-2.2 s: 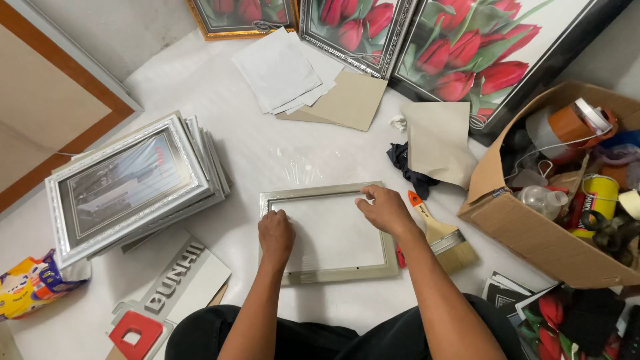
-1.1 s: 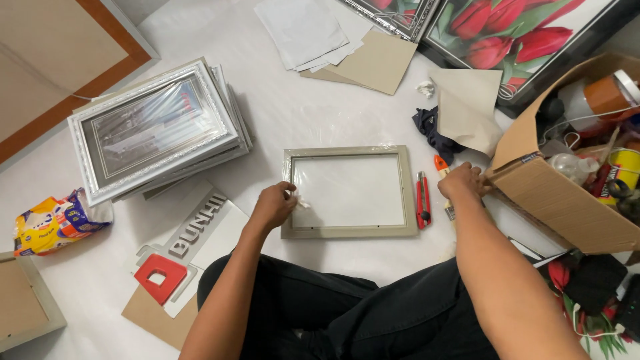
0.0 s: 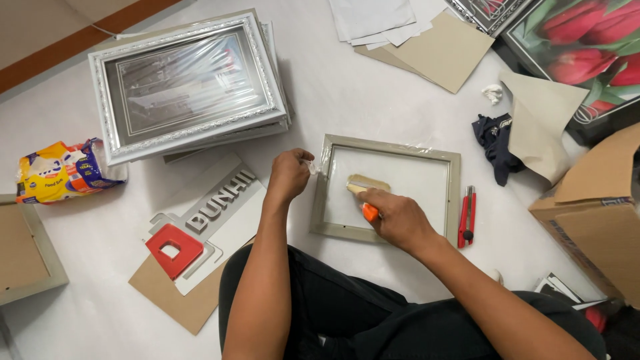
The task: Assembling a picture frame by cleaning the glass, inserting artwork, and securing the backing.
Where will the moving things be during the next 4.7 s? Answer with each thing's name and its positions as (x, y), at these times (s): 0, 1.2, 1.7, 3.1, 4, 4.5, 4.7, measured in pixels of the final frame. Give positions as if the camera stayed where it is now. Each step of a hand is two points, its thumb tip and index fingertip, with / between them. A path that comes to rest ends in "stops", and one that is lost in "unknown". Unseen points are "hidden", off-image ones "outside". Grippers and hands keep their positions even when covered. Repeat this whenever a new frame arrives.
paintbrush with orange-tipped handle: (368, 194) (349, 235) (354, 184) (362, 212) (390, 186) (401, 223) (410, 200)
left hand: (302, 167)/(313, 162) (316, 161)/(309, 157) (308, 164)/(316, 163) (326, 193)/(317, 187) (327, 195)/(318, 190) (324, 180)/(315, 168) (318, 178)/(315, 167)
right hand: (370, 210)/(358, 198) (354, 253)/(345, 240) (357, 183)/(353, 175) (369, 218)/(359, 213) (398, 190)/(389, 183) (410, 231)/(398, 224) (422, 204)/(410, 195)

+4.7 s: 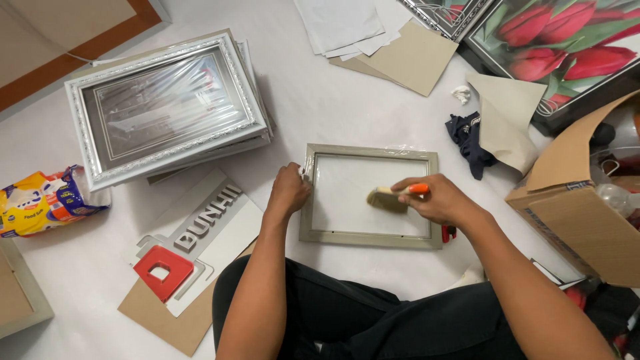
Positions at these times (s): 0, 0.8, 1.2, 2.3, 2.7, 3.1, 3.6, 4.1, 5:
paintbrush with orange-tipped handle: (393, 197) (418, 177) (431, 207) (354, 200) (430, 203) (342, 194) (371, 184) (414, 180) (399, 177)
crumpled white tissue: (303, 174) (299, 172) (301, 170) (302, 164) (309, 163) (305, 161) (310, 161) stops
left hand: (302, 182)/(299, 172) (298, 181)/(291, 170) (299, 178)/(294, 177) (301, 168)/(296, 172) (301, 169)/(303, 165) (302, 170)/(302, 167) (306, 168)/(307, 163) (308, 171)/(307, 170) (308, 173)/(307, 178)
right hand: (404, 200)/(392, 192) (427, 182)/(418, 171) (433, 204)/(424, 198) (345, 207)/(351, 210) (427, 213)/(426, 206) (342, 198)/(339, 186) (366, 194)/(367, 185) (413, 197)/(410, 181) (410, 205)/(395, 187)

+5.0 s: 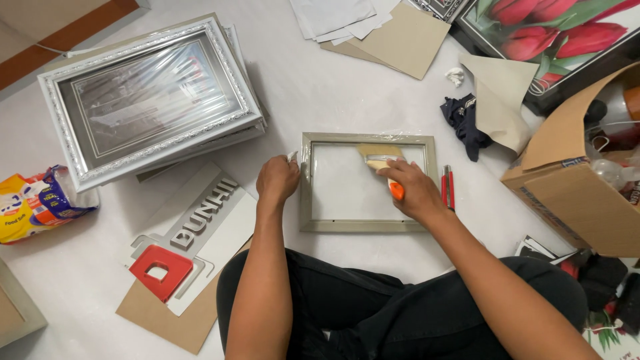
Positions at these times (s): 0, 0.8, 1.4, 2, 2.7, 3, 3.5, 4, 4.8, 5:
paintbrush with orange-tipped handle: (383, 164) (420, 165) (415, 201) (320, 194) (369, 184) (431, 180) (345, 172) (382, 160) (408, 150) (338, 161)
right hand: (395, 191)/(379, 174) (420, 173)/(423, 176) (423, 198)/(420, 198) (321, 190)/(318, 188) (381, 181)/(381, 173) (436, 176)/(439, 178) (352, 174)/(349, 162) (378, 168)/(381, 168) (405, 159)/(409, 161) (330, 178)/(331, 167)

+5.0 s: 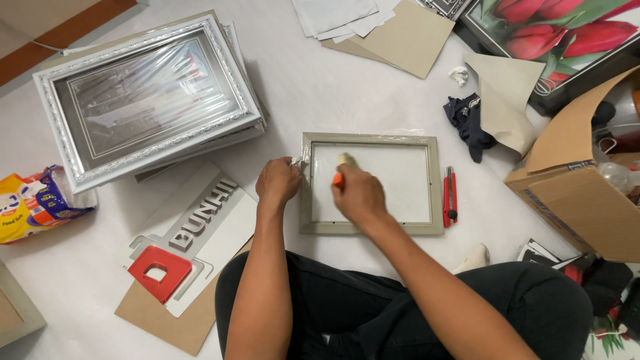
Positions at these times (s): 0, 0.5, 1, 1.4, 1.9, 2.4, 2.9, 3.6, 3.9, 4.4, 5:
paintbrush with orange-tipped handle: (343, 168) (413, 184) (327, 203) (414, 198) (474, 169) (454, 207) (465, 209) stops
Dunhill print with red logo: (188, 238) (188, 238) (188, 238) (188, 238) (188, 238) (188, 238) (202, 247) (209, 255) (246, 246) (457, 132) (428, 121)
left hand: (294, 170)/(292, 166) (292, 169)/(290, 166) (293, 168)/(291, 166) (289, 164)/(286, 162) (283, 161)/(273, 158) (289, 166)/(273, 148) (254, 215)/(225, 194) (209, 284)/(206, 272) (220, 285)/(230, 269) (406, 169)/(420, 163) (335, 152)/(333, 141)
right hand: (335, 184)/(335, 172) (420, 185)/(415, 177) (332, 209)/(326, 198) (423, 199)/(417, 192) (466, 160)/(466, 159) (447, 185)/(464, 168) (453, 175)/(461, 161) (442, 181)/(444, 170) (439, 171)/(432, 173) (462, 157)/(449, 144) (464, 151)/(450, 132)

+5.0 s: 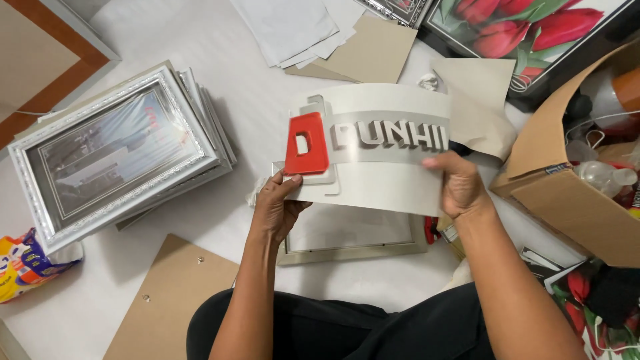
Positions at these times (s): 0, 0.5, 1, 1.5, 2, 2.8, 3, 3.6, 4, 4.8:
Dunhill print with red logo: (366, 146) (369, 119) (378, 127) (371, 156) (318, 162) (344, 195) (346, 198) (321, 168) (318, 165) (344, 207)
left hand: (296, 178)/(297, 165) (345, 190)/(336, 175) (319, 177)/(321, 176) (321, 190)/(323, 182) (307, 176)/(303, 175) (286, 185)/(284, 187) (278, 175)/(285, 188) (275, 180)/(271, 180) (273, 177)/(269, 178) (300, 208)/(287, 202)
right hand: (431, 164)/(417, 143) (392, 157)/(381, 154) (475, 112)/(452, 109) (396, 180)/(396, 172) (379, 181)/(371, 175) (408, 188)/(407, 179) (401, 176)/(403, 171) (433, 146)/(430, 146) (422, 162)/(428, 168) (407, 198)/(409, 177)

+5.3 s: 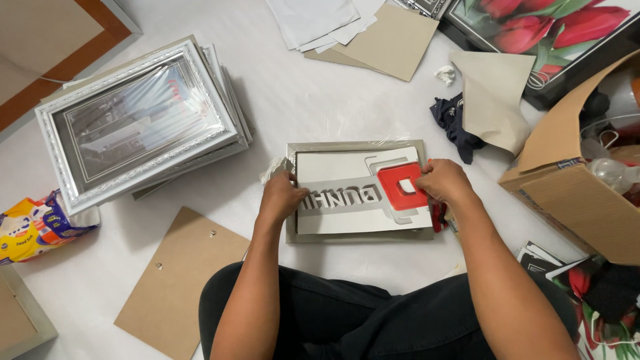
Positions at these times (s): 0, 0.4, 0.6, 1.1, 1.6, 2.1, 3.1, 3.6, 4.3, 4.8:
left hand: (305, 194)/(296, 184) (302, 202)/(286, 198) (308, 214)/(287, 197) (313, 217)/(290, 195) (313, 217)/(288, 194) (314, 215)/(289, 194) (322, 188)/(299, 183) (340, 200)/(327, 173) (292, 182)/(289, 170) (306, 165)/(292, 145)
right hand: (417, 188)/(426, 176) (416, 196)/(434, 186) (416, 202)/(435, 185) (411, 205)/(437, 184) (396, 219)/(435, 184) (396, 213)/(433, 183) (392, 182)/(404, 163) (378, 196)/(386, 165) (381, 193)/(387, 166) (380, 186)/(387, 164)

